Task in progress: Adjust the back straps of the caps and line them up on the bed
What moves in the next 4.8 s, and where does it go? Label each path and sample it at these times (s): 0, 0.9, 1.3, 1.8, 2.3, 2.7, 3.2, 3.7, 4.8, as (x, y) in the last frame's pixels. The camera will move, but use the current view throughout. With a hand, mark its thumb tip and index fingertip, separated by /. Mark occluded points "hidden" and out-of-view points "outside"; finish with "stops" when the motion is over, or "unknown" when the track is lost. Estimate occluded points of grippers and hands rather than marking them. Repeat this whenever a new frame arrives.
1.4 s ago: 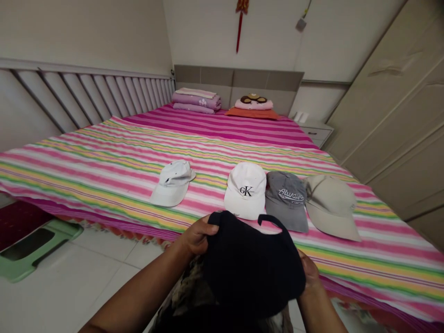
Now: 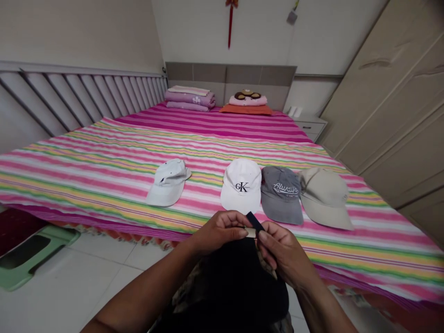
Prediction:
dark navy cap: (244, 282) (242, 277) (241, 277) (240, 274) (239, 276) (240, 276) (239, 277) (237, 276) (235, 276)
left hand: (249, 234)/(252, 228) (239, 221)/(244, 218) (238, 220)/(242, 217) (237, 222)/(241, 218) (238, 226)/(241, 220) (239, 227)/(243, 220) (240, 228)/(243, 220) (239, 228)/(242, 220) (239, 234)/(241, 223)
right hand: (257, 230)/(259, 240) (262, 225)/(261, 240) (257, 230)/(260, 246) (254, 227)/(252, 242) (253, 228)/(254, 244) (252, 228)/(252, 244) (248, 228)/(250, 241) (247, 227)/(246, 238) (243, 236)/(252, 234)

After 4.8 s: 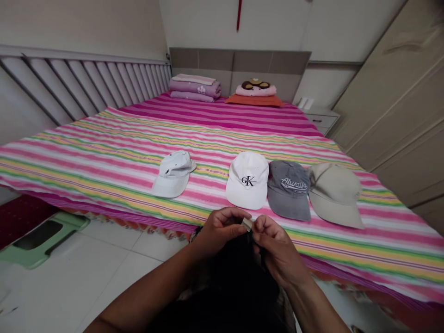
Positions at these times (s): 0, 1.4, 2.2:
right hand: (252, 231)/(260, 229) (249, 228)/(251, 241) (248, 233)/(253, 231)

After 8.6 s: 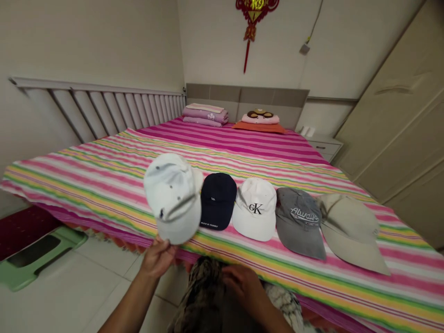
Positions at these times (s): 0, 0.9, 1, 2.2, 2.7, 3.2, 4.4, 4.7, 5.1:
pale blue denim cap: (173, 197) (251, 288) (256, 293) outside outside outside outside stops
right hand: (224, 278)/(219, 273) (299, 281)/(279, 256) (311, 291)/(282, 262) outside (332, 278)/(323, 286) (335, 267)/(321, 270) (303, 267)/(294, 264) (298, 266)/(292, 263) (294, 268)/(288, 263)

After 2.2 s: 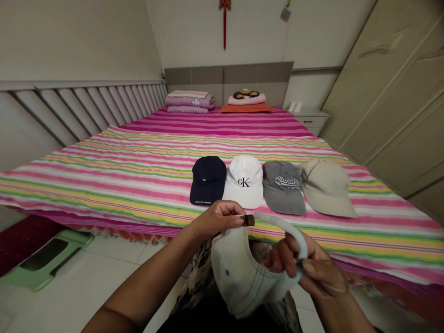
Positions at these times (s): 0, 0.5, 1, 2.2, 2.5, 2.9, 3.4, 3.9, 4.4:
left hand: (244, 222)/(244, 220) (244, 219)/(247, 214) (243, 221)/(249, 213) (246, 217)/(247, 204) (245, 217)/(245, 203) (245, 216)/(246, 203) (246, 218)/(248, 204) (249, 221)/(252, 205) (252, 220)/(252, 206)
right hand: (311, 261)/(296, 252) (290, 214)/(284, 221) (296, 208)/(286, 212) (269, 211)/(266, 212) (266, 211)/(264, 212) (263, 212)/(261, 213) (260, 212)/(260, 218) (259, 211)/(264, 221) (259, 211)/(265, 220)

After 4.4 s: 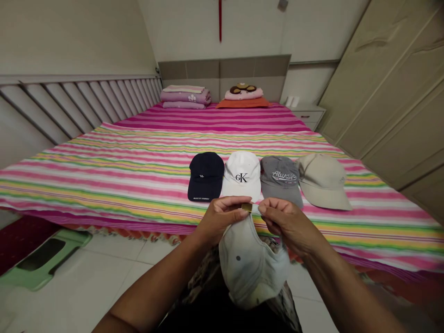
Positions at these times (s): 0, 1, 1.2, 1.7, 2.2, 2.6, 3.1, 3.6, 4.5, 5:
left hand: (249, 215)/(249, 200) (252, 211)/(252, 204) (253, 212)/(255, 204) (255, 213)/(260, 205) (257, 214)/(252, 207) (261, 220)/(254, 211) (259, 220)/(258, 211) (260, 223)/(260, 211) stops
right hand: (257, 206)/(263, 214) (261, 208)/(267, 217) (262, 207)/(268, 217) (265, 207)/(273, 218) (266, 208)/(272, 217) (265, 212)/(270, 220) (268, 214)/(270, 221) (269, 213)/(273, 222) (267, 216)/(270, 226) (266, 217)/(267, 224)

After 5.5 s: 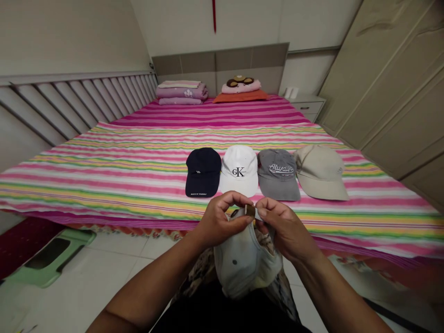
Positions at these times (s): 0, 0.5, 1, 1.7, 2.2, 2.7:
pale blue denim cap: (246, 257) (245, 255) (244, 253) (241, 249) stops
left hand: (251, 218)/(250, 206) (248, 214)/(247, 203) (247, 214)/(245, 202) (242, 209)/(240, 197) (242, 210)/(240, 199) (228, 187)/(237, 205)
right hand: (258, 207)/(259, 214) (258, 209)/(260, 219) (256, 208)/(259, 221) (248, 204)/(249, 218) (246, 206)/(251, 215) (246, 206)/(251, 214)

